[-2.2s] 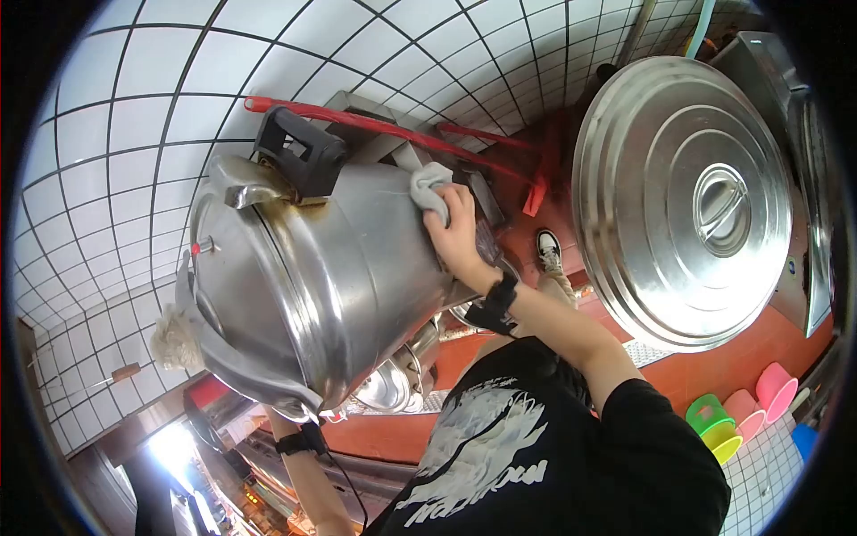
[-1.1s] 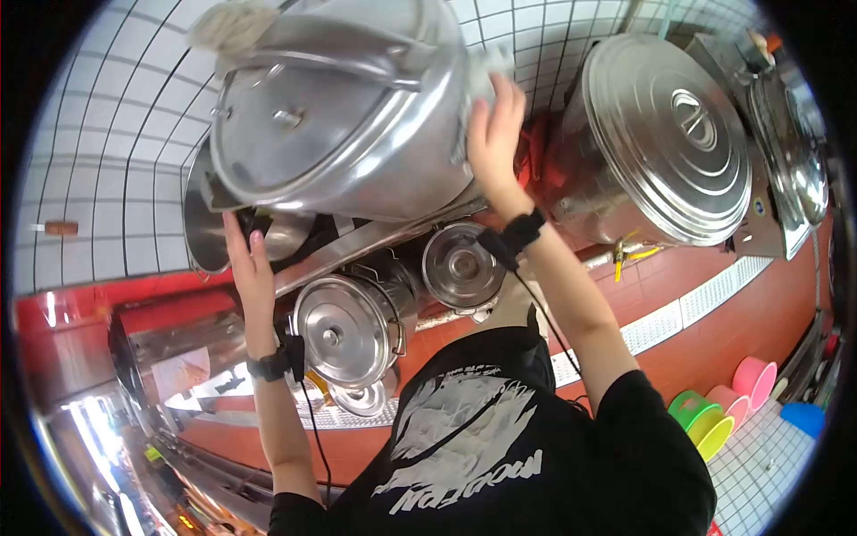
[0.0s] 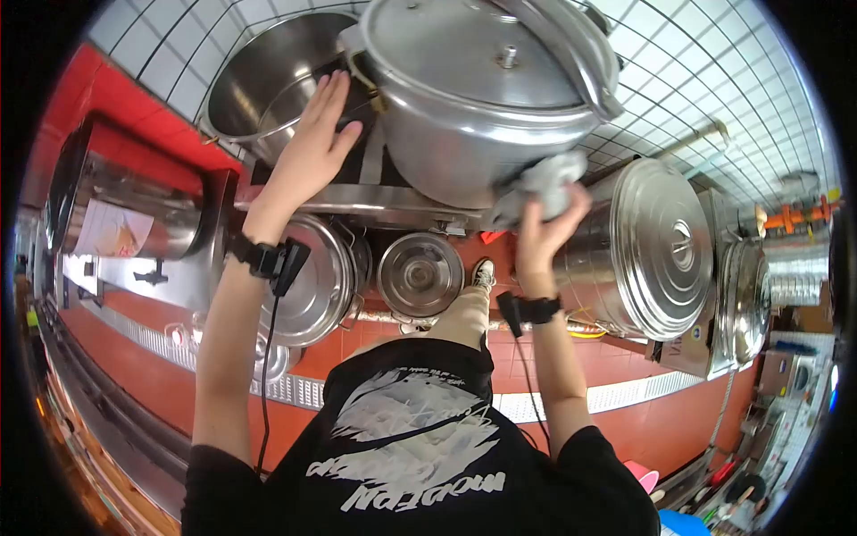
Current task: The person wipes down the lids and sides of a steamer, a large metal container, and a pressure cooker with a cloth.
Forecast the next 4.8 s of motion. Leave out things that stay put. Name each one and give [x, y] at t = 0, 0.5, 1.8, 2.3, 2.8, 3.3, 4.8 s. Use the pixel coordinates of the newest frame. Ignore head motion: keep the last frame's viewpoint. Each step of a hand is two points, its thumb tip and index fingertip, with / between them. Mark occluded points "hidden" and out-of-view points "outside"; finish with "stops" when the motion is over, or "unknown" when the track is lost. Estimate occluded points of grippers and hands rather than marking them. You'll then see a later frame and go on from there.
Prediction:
gray cleaning cloth: [542, 185] [478, 189] [328, 163] [336, 119] [493, 188] [601, 198] [602, 168]
large pressure cooker with black handles: [482, 94] [470, 86] [467, 76] [457, 75] [470, 70] [482, 80] [559, 88]
left hand: [355, 123]/[344, 74] [334, 109]/[336, 79] [350, 118]/[332, 110] [347, 134]/[342, 118] [348, 144]/[346, 126] [324, 102]/[330, 89] [550, 61]/[551, 38]
right hand: [524, 200]/[557, 179] [465, 222]/[443, 212] [331, 187]/[323, 165] [347, 219]/[333, 204] [476, 228]/[460, 213] [634, 183]/[631, 174] [610, 160]/[603, 148]

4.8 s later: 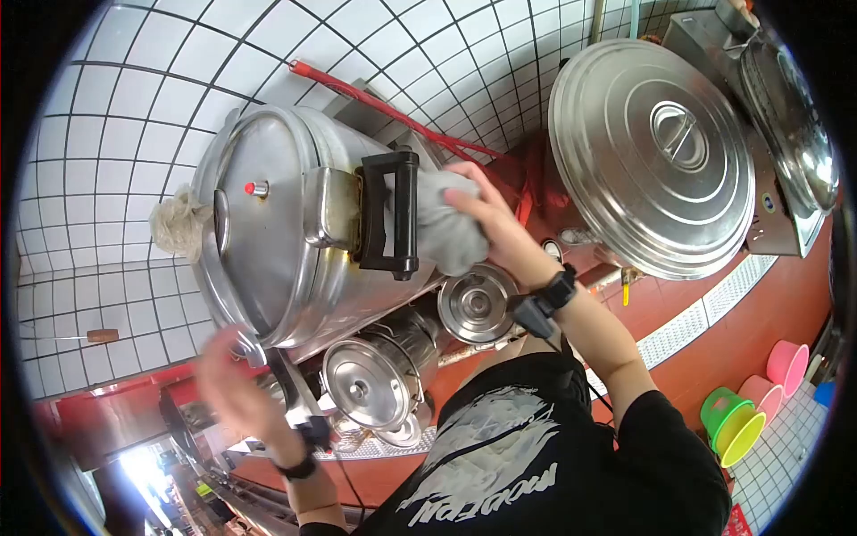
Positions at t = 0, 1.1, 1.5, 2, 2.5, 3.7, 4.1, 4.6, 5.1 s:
gray cleaning cloth: [446, 221] [433, 201] [333, 215] [382, 233] [439, 231] [431, 193] [362, 129] [413, 149] [407, 138]
large pressure cooker with black handles: [315, 228] [330, 202] [313, 212] [328, 215] [327, 217] [322, 220] [316, 218] [316, 219] [313, 229]
left hand: [228, 363]/[216, 328] [411, 276]/[389, 234] [391, 333]/[374, 316] [383, 336]/[372, 338] [344, 364]/[336, 354] [307, 392]/[299, 377] [307, 357]/[315, 345] [285, 359]/[293, 346] [263, 353]/[274, 344]
right hand: [442, 210]/[437, 186] [433, 206]/[441, 172] [375, 259]/[337, 250] [395, 276]/[384, 235] [432, 248]/[442, 213] [427, 203]/[429, 169] [369, 150]/[369, 103] [411, 162]/[414, 134] [415, 163]/[410, 130]

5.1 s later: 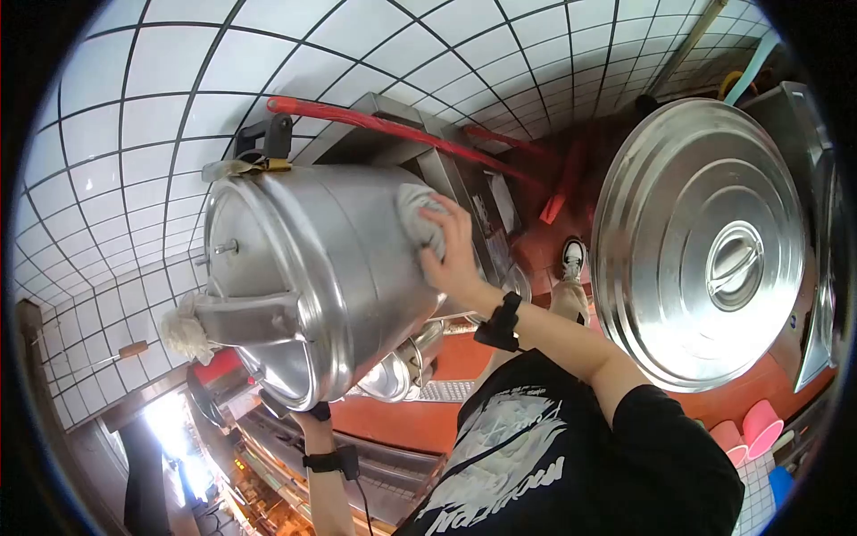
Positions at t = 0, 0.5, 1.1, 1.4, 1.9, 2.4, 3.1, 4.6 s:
gray cleaning cloth: [419, 218] [345, 247] [288, 193] [426, 182] [382, 169] [415, 189] [458, 215] [502, 341]
large pressure cooker with black handles: [321, 275] [326, 275] [323, 281] [332, 280] [330, 283] [330, 281] [328, 280] [306, 319]
right hand: [426, 248]/[423, 212] [367, 269]/[352, 219] [311, 224]/[290, 177] [424, 193]/[433, 169] [380, 181]/[375, 153] [335, 170]/[330, 137] [448, 214]/[462, 187] [501, 338]/[506, 319]

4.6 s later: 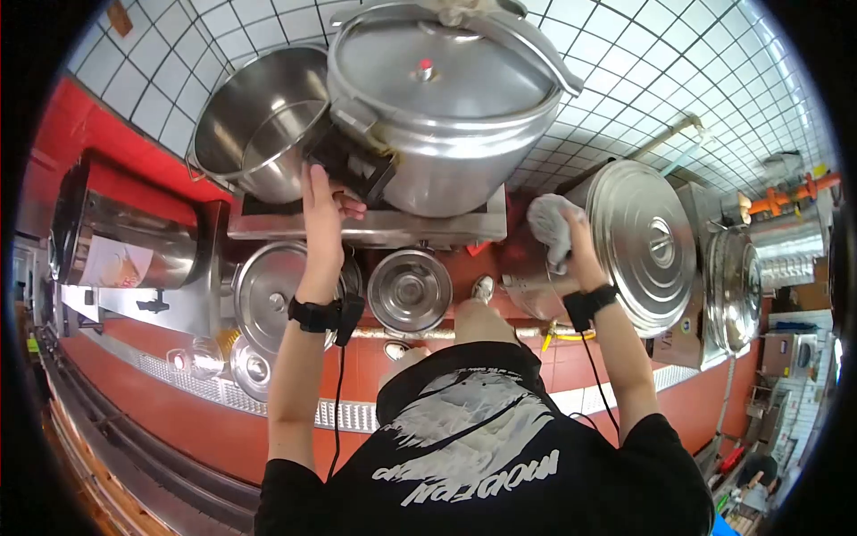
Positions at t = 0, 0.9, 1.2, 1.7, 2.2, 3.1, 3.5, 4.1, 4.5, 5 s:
gray cleaning cloth: [550, 225] [526, 325] [537, 366] [532, 371] [500, 228] [491, 261] [423, 255] [460, 249] [486, 246] [471, 251]
large pressure cooker with black handles: [442, 107] [427, 125] stops
left hand: [325, 170]/[321, 162] [400, 343]/[403, 337] [441, 371]/[443, 364] [461, 365]/[461, 359] [390, 313]/[392, 306] [360, 255]/[357, 219] [357, 260]/[349, 219] [348, 262]/[349, 220] [350, 260]/[357, 220] [347, 259]/[359, 220]
right hand: [562, 212]/[558, 207] [527, 316]/[533, 303] [540, 358]/[544, 349] [536, 365]/[539, 355] [485, 244]/[503, 222] [502, 262]/[514, 258] [444, 253]/[447, 250] [463, 244]/[474, 247] [483, 245]/[493, 240] [465, 250]/[472, 250]

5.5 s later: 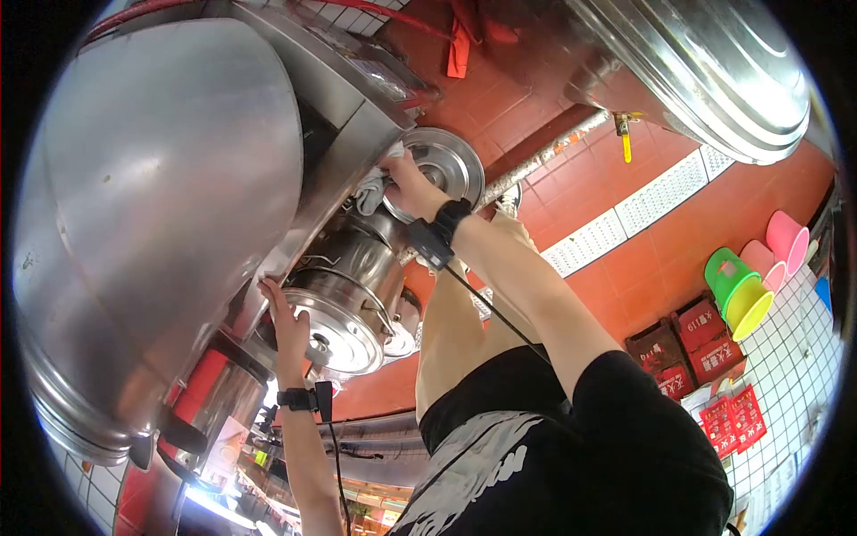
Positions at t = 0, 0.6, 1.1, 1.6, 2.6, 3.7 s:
gray cleaning cloth: [376, 181] [375, 181] [311, 250] [328, 233] hidden [231, 338]
left hand: [299, 312]/[266, 274] [292, 307]/[263, 274] [289, 328]/[262, 304] [279, 350]/[260, 333] [269, 340]/[246, 327] [296, 374]/[289, 365]
right hand: [377, 166]/[374, 146] [369, 180]/[383, 155] [303, 251]/[319, 225] [312, 235]/[325, 213] [411, 184]/[370, 153] [257, 353]/[249, 357]

